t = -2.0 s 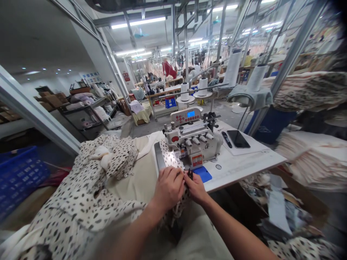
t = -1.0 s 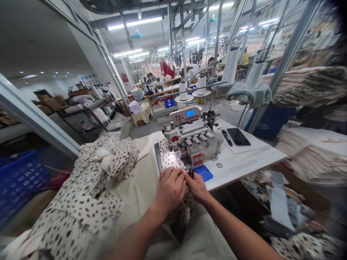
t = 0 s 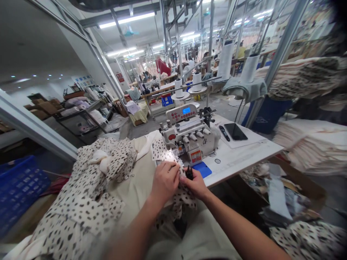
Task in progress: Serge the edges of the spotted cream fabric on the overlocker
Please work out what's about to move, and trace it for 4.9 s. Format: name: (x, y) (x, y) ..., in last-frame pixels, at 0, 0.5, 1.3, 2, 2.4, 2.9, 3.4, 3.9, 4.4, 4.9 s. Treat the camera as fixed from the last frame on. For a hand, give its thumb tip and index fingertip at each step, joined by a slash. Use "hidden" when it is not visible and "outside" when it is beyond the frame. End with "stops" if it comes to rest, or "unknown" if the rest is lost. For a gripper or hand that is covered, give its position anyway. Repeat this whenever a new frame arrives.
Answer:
spotted cream fabric strip: (177, 182) (177, 184) (177, 182) (176, 190) (173, 189) (174, 185) (173, 184) (173, 182) (172, 175) (173, 172)
right hand: (180, 178)/(180, 174) (179, 177)/(178, 176) (179, 176)/(177, 174) (178, 176)/(178, 176) (178, 175)/(180, 177) (178, 175)/(180, 178) (178, 175)/(180, 177) (176, 179)/(178, 180) (176, 179)/(178, 181) (182, 174)/(181, 173)

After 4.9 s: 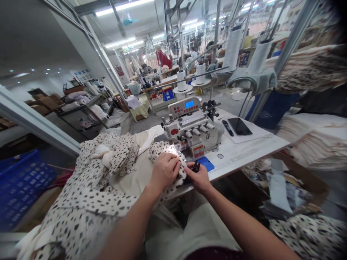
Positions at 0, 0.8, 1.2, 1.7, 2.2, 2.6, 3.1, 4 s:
spotted cream fabric strip: (176, 166) (181, 170) (180, 167) (179, 169) (178, 168) (176, 168) (173, 161) (170, 154)
left hand: (179, 163)/(181, 161) (151, 204)/(150, 207) (182, 197)/(179, 192) (181, 179)/(177, 181) (174, 173)/(170, 173) (172, 173)/(166, 166) (179, 177)/(178, 172) (185, 177)/(189, 170)
right hand: (184, 168)/(184, 167) (184, 178)/(187, 176) (184, 176)/(183, 173) (184, 174)/(183, 172) (184, 173)/(183, 173) (184, 170)/(181, 170) stops

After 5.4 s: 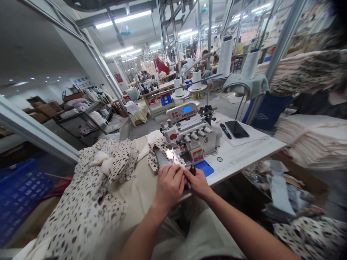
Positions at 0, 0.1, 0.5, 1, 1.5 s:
spotted cream fabric strip: (162, 150) (161, 149) (156, 150) (155, 152) (160, 189)
left hand: (183, 177)/(185, 170) (182, 176)/(184, 168) (176, 163)/(173, 156) (166, 164)/(163, 161) (188, 227)/(176, 218)
right hand: (184, 170)/(184, 176) (184, 170)/(184, 176) (187, 168)/(184, 172) (187, 170)/(192, 164) (182, 191)/(175, 188)

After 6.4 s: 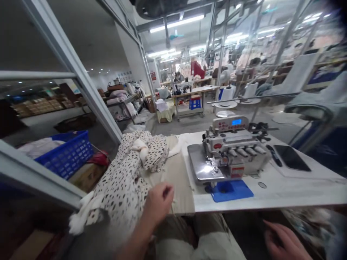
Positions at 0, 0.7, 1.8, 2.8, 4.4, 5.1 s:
spotted cream fabric strip: hidden hidden (167, 190) (164, 190) (175, 189) (186, 193)
left hand: (173, 190)/(174, 193) (152, 142)/(153, 141) (111, 174)/(113, 175) (135, 133)/(141, 127) (158, 165)/(156, 158) (192, 187)/(191, 185)
right hand: (273, 232)/(266, 222) (217, 197)/(210, 195) (195, 204)/(191, 196) (199, 202)/(195, 202) (168, 203)/(164, 204) (195, 186)/(192, 186)

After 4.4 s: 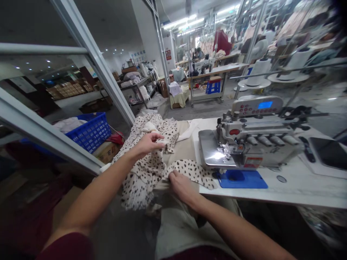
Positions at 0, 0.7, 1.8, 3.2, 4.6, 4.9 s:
spotted cream fabric strip: (182, 169) (192, 173) (195, 176) (185, 169) (181, 169) (181, 169)
black thread snips: hidden (214, 167) (230, 167) (244, 172) (239, 155) (238, 155)
left hand: (166, 146)/(164, 139) (199, 169)/(198, 167) (215, 163)/(209, 158) (231, 167)/(236, 164) (229, 168)/(235, 162) (229, 168)/(235, 160)
right hand: (173, 181)/(170, 180) (202, 169)/(198, 168) (216, 165)/(216, 168) (234, 164)/(230, 169) (240, 160)/(243, 166) (240, 159)/(242, 166)

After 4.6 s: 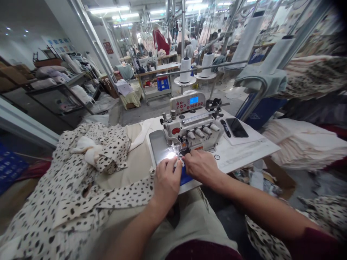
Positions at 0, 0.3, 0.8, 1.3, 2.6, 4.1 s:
black thread snips: (185, 153) (185, 153) (185, 153) (188, 159) (197, 168) hidden
left hand: (179, 170)/(183, 162) (179, 169)/(183, 160) (178, 171)/(182, 160) (178, 171)/(181, 158) (169, 161)/(165, 150) (97, 224)/(108, 218)
right hand: (186, 158)/(190, 162) (186, 158)/(190, 162) (186, 157)/(190, 162) (191, 158)/(194, 163) (192, 167)/(192, 170) (160, 202)/(161, 191)

